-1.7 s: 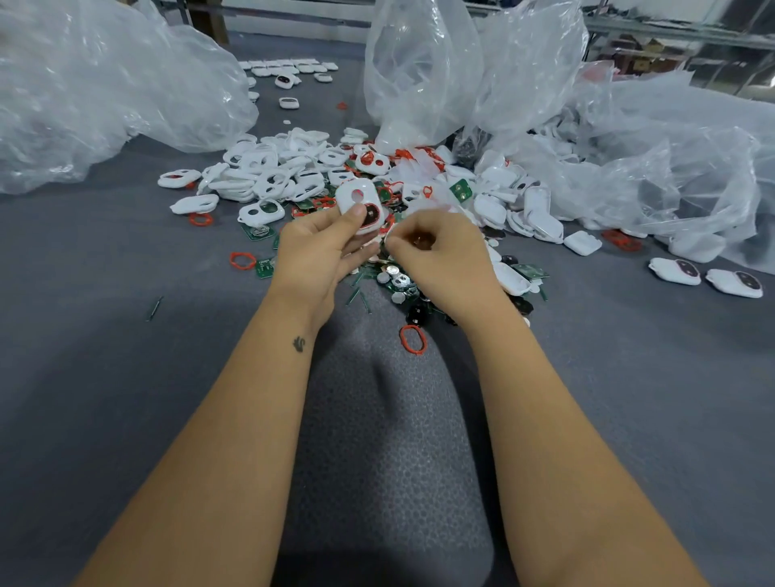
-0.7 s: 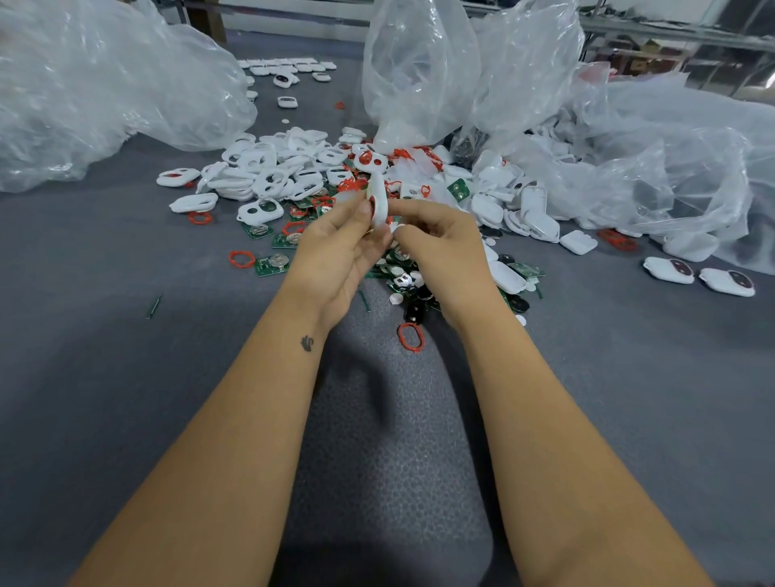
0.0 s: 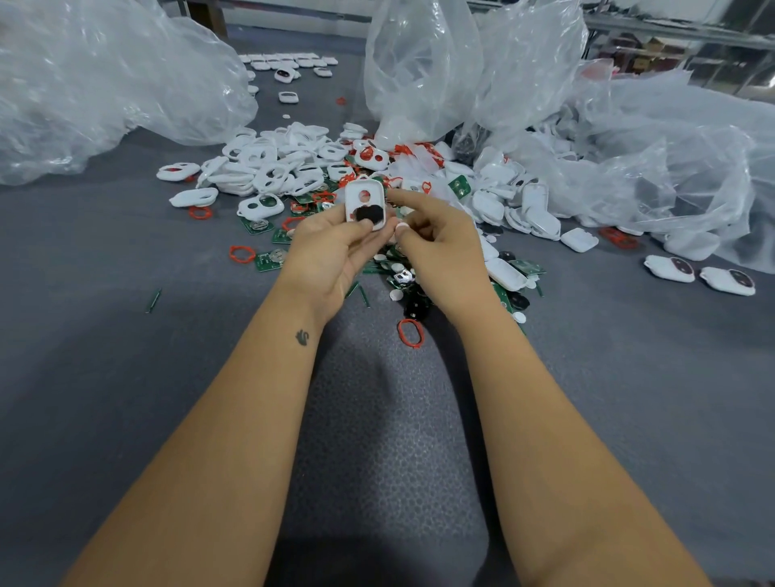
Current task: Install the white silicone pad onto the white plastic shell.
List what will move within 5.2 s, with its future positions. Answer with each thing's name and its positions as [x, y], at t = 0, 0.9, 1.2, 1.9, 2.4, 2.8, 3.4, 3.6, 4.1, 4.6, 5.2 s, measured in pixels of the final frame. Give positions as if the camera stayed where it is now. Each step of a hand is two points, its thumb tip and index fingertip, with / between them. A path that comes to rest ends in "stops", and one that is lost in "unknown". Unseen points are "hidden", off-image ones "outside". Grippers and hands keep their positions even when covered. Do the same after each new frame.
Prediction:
white plastic shell with dark oval window: [364, 203] [374, 212] [384, 220] [389, 222] [390, 224] [393, 226] [393, 225] [392, 225] [390, 225] [389, 230] [389, 231]
small round white button: [401, 225] [417, 202] [416, 203] [410, 206] [401, 216] [412, 203] [411, 209] [405, 215] [399, 217] [396, 223] [396, 223]
left hand: [370, 227]/[376, 205] [376, 226]/[385, 213] [388, 233]/[399, 217] [392, 233]/[406, 211] [392, 238]/[409, 218] [393, 236]/[408, 217] [394, 237]/[410, 217] [394, 238]/[411, 220] [394, 238]/[412, 217] [395, 245]/[412, 225] [394, 244]/[412, 225]
right hand: [407, 231]/[384, 195] [416, 208]/[415, 198] [423, 208]/[422, 200] [412, 217]/[410, 200] [406, 219]/[401, 213] [417, 208]/[414, 199] [414, 217]/[408, 215] [414, 217]/[408, 216] [407, 214]/[404, 215] [402, 221]/[398, 222] [400, 220]/[401, 223]

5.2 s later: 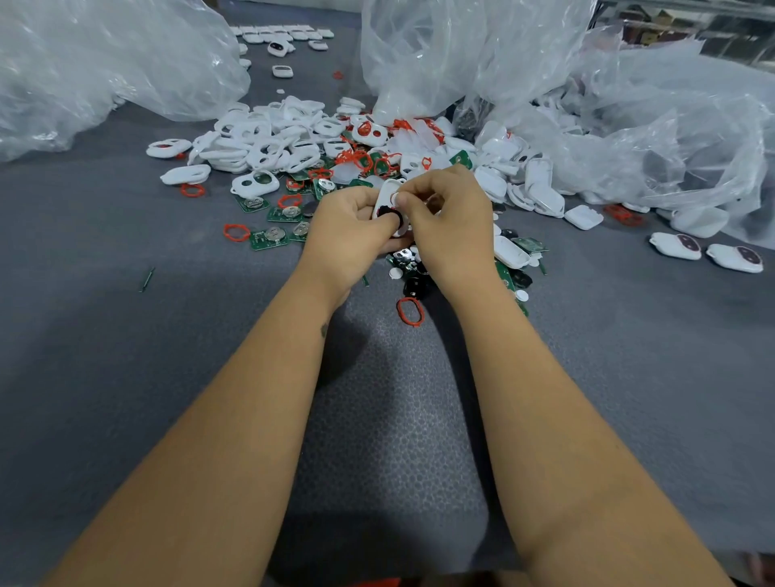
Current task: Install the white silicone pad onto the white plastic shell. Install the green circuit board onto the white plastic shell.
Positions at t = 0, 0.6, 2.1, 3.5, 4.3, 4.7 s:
white plastic shell with dark oval window: [387, 207] [395, 203] [338, 194] [367, 201] [347, 184] [352, 189]
translucent white silicone pad: hidden hidden hidden [420, 182] [396, 190] [396, 185]
left hand: [393, 220]/[411, 201] [400, 225]/[411, 198] [338, 184]/[349, 181] [370, 190]/[380, 189] [375, 196]/[369, 178] [374, 195]/[375, 184]
right hand: [399, 196]/[400, 198] [402, 203]/[396, 193] [399, 221]/[408, 196] [419, 189]/[425, 166] [414, 196]/[403, 177] [403, 197]/[400, 196]

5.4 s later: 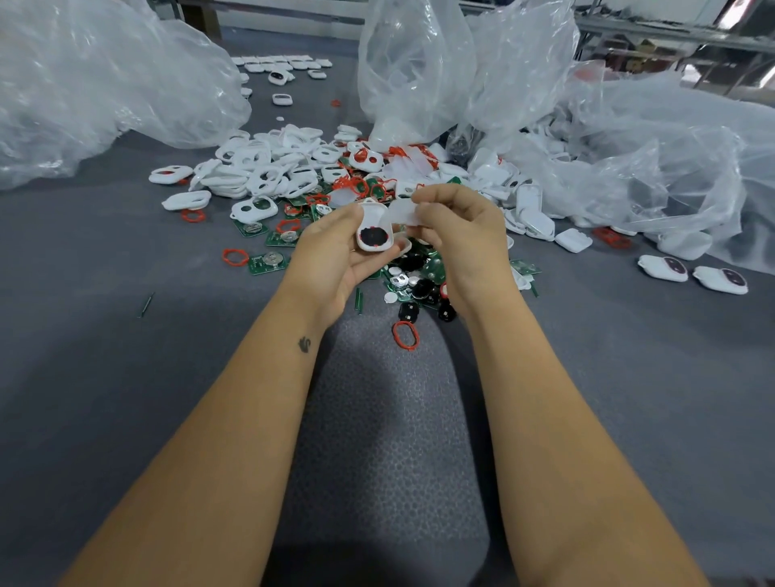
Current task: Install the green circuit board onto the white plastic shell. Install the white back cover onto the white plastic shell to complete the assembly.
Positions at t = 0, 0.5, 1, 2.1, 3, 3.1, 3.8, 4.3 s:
white plastic shell with dark oval window: [374, 226] [379, 232] [384, 234] [373, 226] [382, 233] [383, 234] [342, 219] [345, 218]
translucent white silicone pad: [403, 212] [389, 227] [385, 231] [403, 228] [384, 230] [384, 233] [345, 221] [347, 220]
left hand: [360, 210]/[380, 212] [368, 218]/[390, 218] [376, 220]/[401, 218] [362, 208]/[384, 213] [372, 215]/[398, 216] [380, 217]/[401, 217] [354, 211]/[358, 208] [351, 214]/[360, 205]
right hand: [419, 216]/[411, 200] [396, 220]/[406, 188] [395, 226]/[400, 194] [405, 219]/[404, 218] [398, 227]/[399, 203] [393, 227]/[397, 206] [442, 228]/[438, 208] [420, 228]/[409, 215]

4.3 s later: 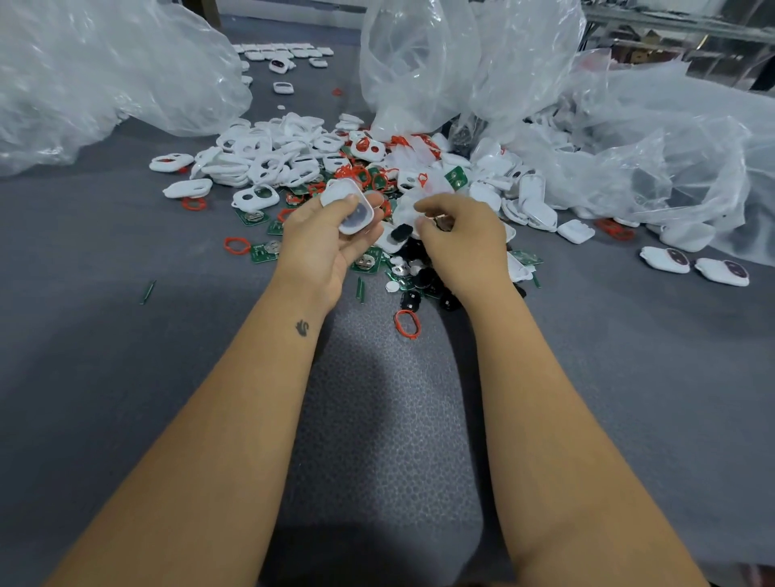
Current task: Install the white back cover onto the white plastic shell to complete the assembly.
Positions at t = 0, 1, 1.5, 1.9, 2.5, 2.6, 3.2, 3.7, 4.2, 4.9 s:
white plastic shell with dark oval window: [348, 206] [335, 198] [358, 206] [372, 212] [378, 216] [378, 215] [383, 212] [385, 214] [377, 210] [358, 201]
green circuit board: [367, 260] [373, 258] [407, 198] [386, 210] [386, 214] [386, 214] [386, 212] [387, 214] [381, 210] [360, 201]
left hand: [354, 202]/[362, 193] [338, 193]/[337, 185] [354, 199]/[348, 191] [360, 206]/[378, 195] [369, 206]/[390, 197] [372, 208]/[390, 197] [382, 218]/[393, 196] [386, 220]/[396, 202] [378, 215]/[385, 201] [357, 204]/[362, 192]
right hand: [423, 217]/[412, 203] [368, 273]/[373, 246] [419, 193]/[420, 177] [398, 202]/[399, 189] [398, 204]/[396, 191] [398, 205]/[397, 193] [404, 202]/[397, 194] [402, 206]/[403, 204] [465, 196]/[455, 186] [429, 236]/[417, 216]

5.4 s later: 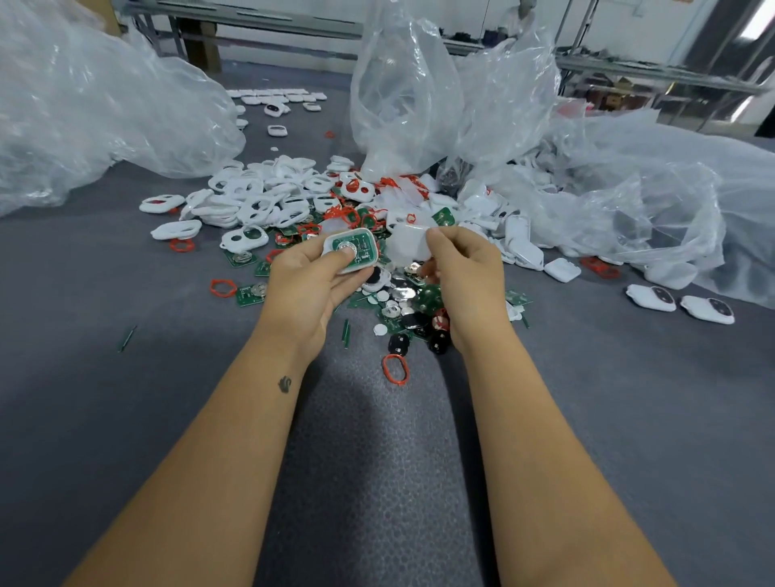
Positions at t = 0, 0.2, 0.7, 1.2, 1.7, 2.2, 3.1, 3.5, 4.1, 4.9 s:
white plastic shell with dark oval window: [351, 251] [357, 248] [363, 254] [367, 258] [360, 251] [353, 254] [350, 259] [363, 268] [369, 255] [374, 256]
green circuit board: [355, 251] [361, 248] [367, 254] [369, 259] [365, 253] [355, 252] [350, 258] hidden hidden hidden
white back cover: [411, 242] [412, 244] [428, 244] [399, 245] [397, 250] [378, 255] [373, 259] [368, 267] [371, 255] [376, 257]
left hand: [351, 252]/[357, 237] [355, 249]/[358, 235] [360, 255]/[370, 243] [377, 257]/[385, 239] [362, 250]/[371, 241] [374, 257]/[385, 248] [338, 244]/[367, 247] [357, 249]/[383, 253] [366, 265]/[380, 241] [377, 267]/[391, 231]
right hand: [432, 234]/[418, 239] [442, 235]/[423, 226] [431, 226]/[424, 221] [391, 248]/[398, 214] [392, 260]/[386, 232] [371, 262]/[365, 234] [368, 278]/[370, 239] [368, 284]/[368, 240] [389, 243]/[379, 228] [392, 251]/[384, 243]

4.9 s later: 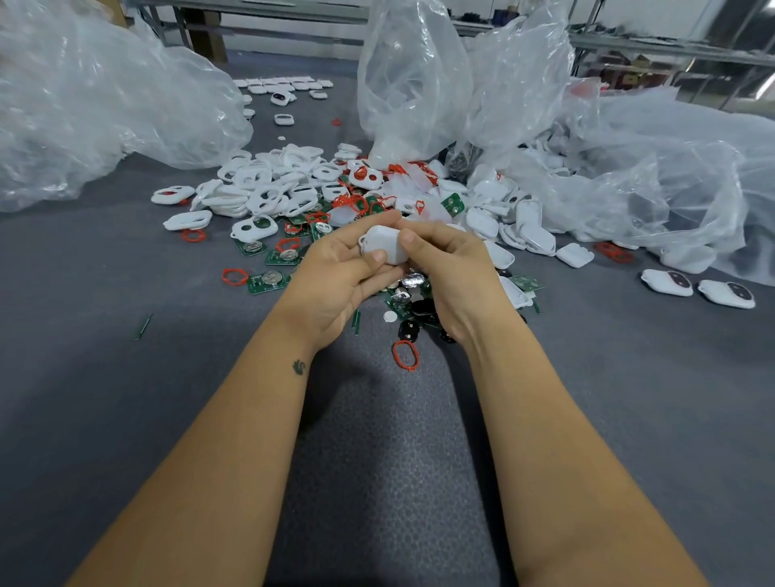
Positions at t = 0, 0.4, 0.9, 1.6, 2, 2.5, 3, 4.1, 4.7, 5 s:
white plastic shell with dark oval window: [384, 244] [387, 256] [381, 238] [391, 241] [391, 250] [391, 234] [393, 236] [384, 221] [674, 285] [695, 298]
left hand: [387, 255]/[400, 218] [380, 233]/[401, 229] [367, 209]/[392, 208] [378, 230]/[389, 214] [375, 236]/[380, 217] [381, 229]/[392, 216] [379, 237]/[378, 210] [375, 229]/[378, 215] [425, 261]/[449, 257] [396, 257]/[423, 243]
right hand: [402, 239]/[393, 231] [395, 245]/[390, 243] [394, 228]/[386, 220] [388, 239]/[384, 228] [387, 241]/[383, 242] [405, 228]/[391, 220] [404, 230]/[386, 209] [390, 235]/[384, 223] [634, 278]/[655, 274] [528, 271]/[536, 245]

